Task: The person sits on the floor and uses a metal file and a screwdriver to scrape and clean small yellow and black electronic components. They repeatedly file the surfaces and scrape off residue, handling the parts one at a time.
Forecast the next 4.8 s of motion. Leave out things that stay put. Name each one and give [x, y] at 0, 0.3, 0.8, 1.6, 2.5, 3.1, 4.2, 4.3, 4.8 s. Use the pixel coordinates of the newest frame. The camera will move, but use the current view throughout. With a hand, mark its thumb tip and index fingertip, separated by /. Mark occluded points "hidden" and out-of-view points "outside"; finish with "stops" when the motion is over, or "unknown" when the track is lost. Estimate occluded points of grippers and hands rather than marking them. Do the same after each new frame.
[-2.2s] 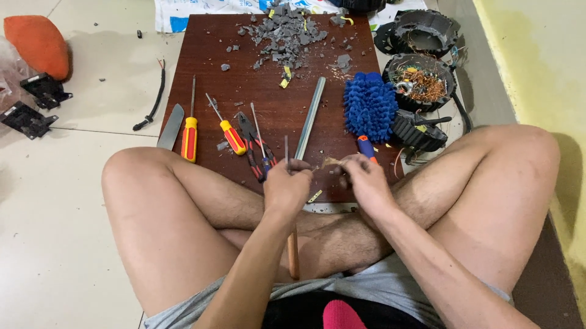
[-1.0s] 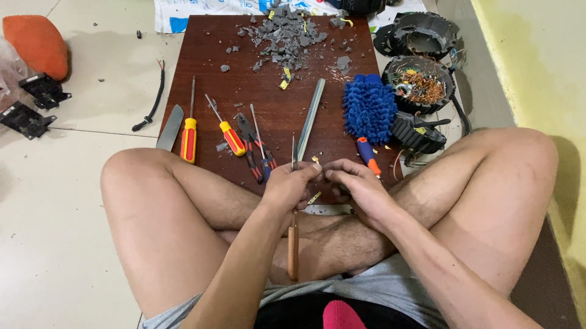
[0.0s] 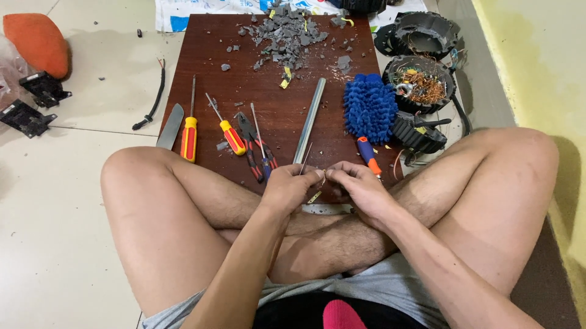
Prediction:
wooden-handled knife-like blade: [287, 208] [288, 209] [290, 209] [294, 207] [281, 211] [284, 201] [294, 200] [295, 199] [292, 193]
short copper wire with yellow tape: [323, 177] [322, 180] [320, 186] [328, 182] [333, 168] [320, 182] hidden hidden hidden
left hand: [319, 174]/[317, 174] [317, 177]/[318, 179] [318, 179]/[318, 185] [318, 184]/[322, 192] [300, 171]/[300, 173] [312, 172]/[313, 166] [323, 177]/[322, 171] [320, 176]/[322, 170] [317, 177]/[321, 173]
right hand: [325, 171]/[324, 177] [324, 174]/[322, 178] [326, 183]/[323, 180] [330, 179]/[328, 187] [339, 165]/[335, 167] [323, 177]/[321, 181] [327, 171]/[327, 183] [328, 170]/[325, 179] [323, 168]/[323, 175]

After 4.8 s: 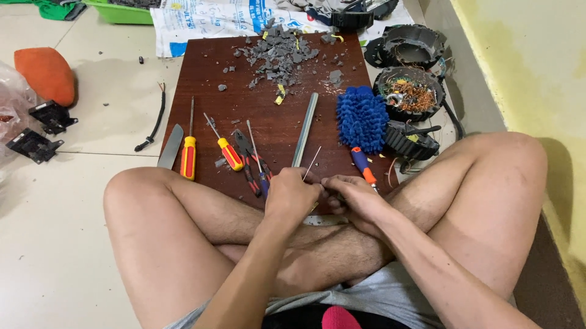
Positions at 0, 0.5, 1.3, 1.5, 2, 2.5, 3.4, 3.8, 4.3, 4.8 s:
wooden-handled knife-like blade: [291, 207] [292, 215] [294, 216] [294, 219] [293, 221] [292, 221] [288, 216] [289, 217] [288, 219] [286, 221]
small black and yellow electronic component: [339, 198] [342, 195] [341, 201] [344, 199] [345, 193] [346, 188] [343, 195] stops
short copper wire with yellow tape: hidden [323, 187] [321, 178] [327, 175] [323, 176] [319, 171] [322, 177] [325, 178] [326, 179] [324, 182]
left hand: [315, 190]/[319, 186] [320, 185]/[319, 181] [320, 178]/[319, 172] [321, 183]/[318, 180] [324, 189]/[320, 191] [316, 181]/[319, 191] [321, 187]/[319, 189] [320, 188]/[319, 187] [325, 190]/[321, 184] [320, 192]/[318, 183]
right hand: [321, 181]/[321, 188] [329, 181]/[325, 180] [322, 185]/[320, 187] [327, 180]/[324, 180] [321, 182]/[318, 188] [341, 167]/[336, 171] [329, 175]/[324, 174] [328, 176]/[325, 178] [327, 179]/[325, 177] [324, 178]/[321, 176]

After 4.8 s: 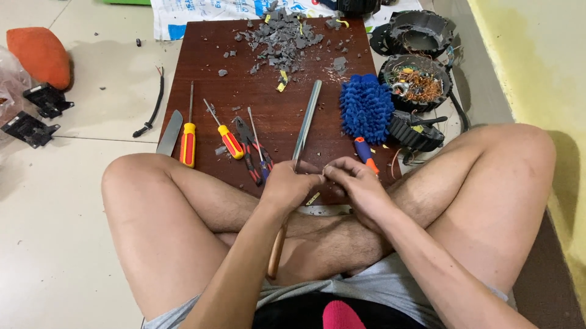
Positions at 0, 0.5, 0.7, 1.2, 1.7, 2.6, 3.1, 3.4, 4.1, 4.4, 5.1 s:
wooden-handled knife-like blade: [286, 212] [288, 213] [288, 213] [285, 214] [286, 207] [307, 216] [290, 207] [288, 205] [284, 205] stops
left hand: [320, 184]/[318, 174] [323, 183]/[319, 181] [322, 181]/[317, 183] [315, 180]/[312, 182] [315, 183]/[315, 179] [320, 171]/[318, 175] [311, 163]/[312, 165] [316, 171]/[316, 169] [314, 181]/[314, 178] [311, 180]/[311, 181] [313, 174]/[316, 178]
right hand: [325, 169]/[322, 167] [331, 165]/[330, 166] [326, 166]/[324, 173] [324, 168]/[325, 176] [323, 171]/[322, 177] [332, 165]/[330, 169] [333, 165]/[328, 167] [329, 166]/[326, 167] [320, 184]/[315, 182] [323, 179]/[319, 181] [323, 178]/[320, 175]

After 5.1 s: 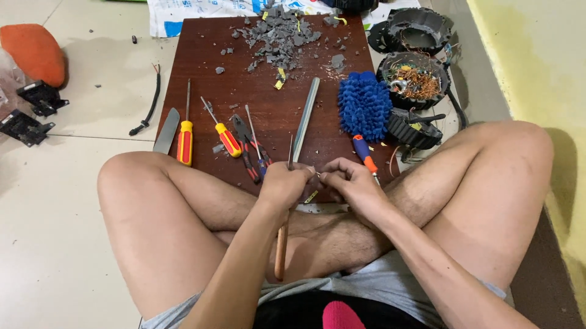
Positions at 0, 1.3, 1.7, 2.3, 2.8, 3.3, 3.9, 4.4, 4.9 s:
wooden-handled knife-like blade: [286, 208] [292, 215] [296, 212] [292, 223] [296, 227] [297, 212] [306, 215] stops
small black and yellow electronic component: hidden hidden [339, 189] [353, 173] [406, 98] [345, 160] [339, 163] [339, 167] [340, 170]
short copper wire with yellow tape: [318, 175] [315, 177] [320, 173] [335, 149] hidden hidden hidden hidden hidden
left hand: [312, 173]/[316, 177] [306, 170]/[309, 181] [310, 167]/[308, 176] [305, 174]/[304, 185] [309, 175]/[310, 190] [321, 167]/[327, 180] [333, 171]/[337, 158] [329, 168]/[336, 161] [332, 172]/[334, 164]
right hand: [322, 177]/[319, 174] [320, 180]/[317, 189] [326, 167]/[323, 176] [338, 153]/[341, 155] [409, 83]/[411, 81] [351, 159]/[346, 151] [332, 170]/[338, 155] [330, 173]/[336, 160] [331, 177]/[336, 162]

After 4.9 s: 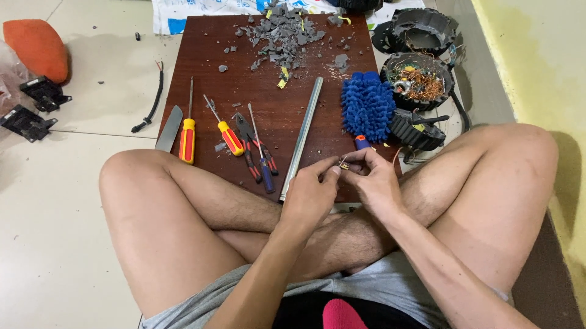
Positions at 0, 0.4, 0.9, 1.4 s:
wooden-handled knife-like blade: [309, 216] [308, 216] [317, 222] [326, 222]
left hand: [335, 170]/[337, 162] [329, 168]/[336, 164] [321, 163]/[328, 160] [319, 159]/[323, 156]
right hand: [333, 174]/[339, 159] [332, 175]/[339, 160] [334, 171]/[341, 158] [342, 153]/[344, 151]

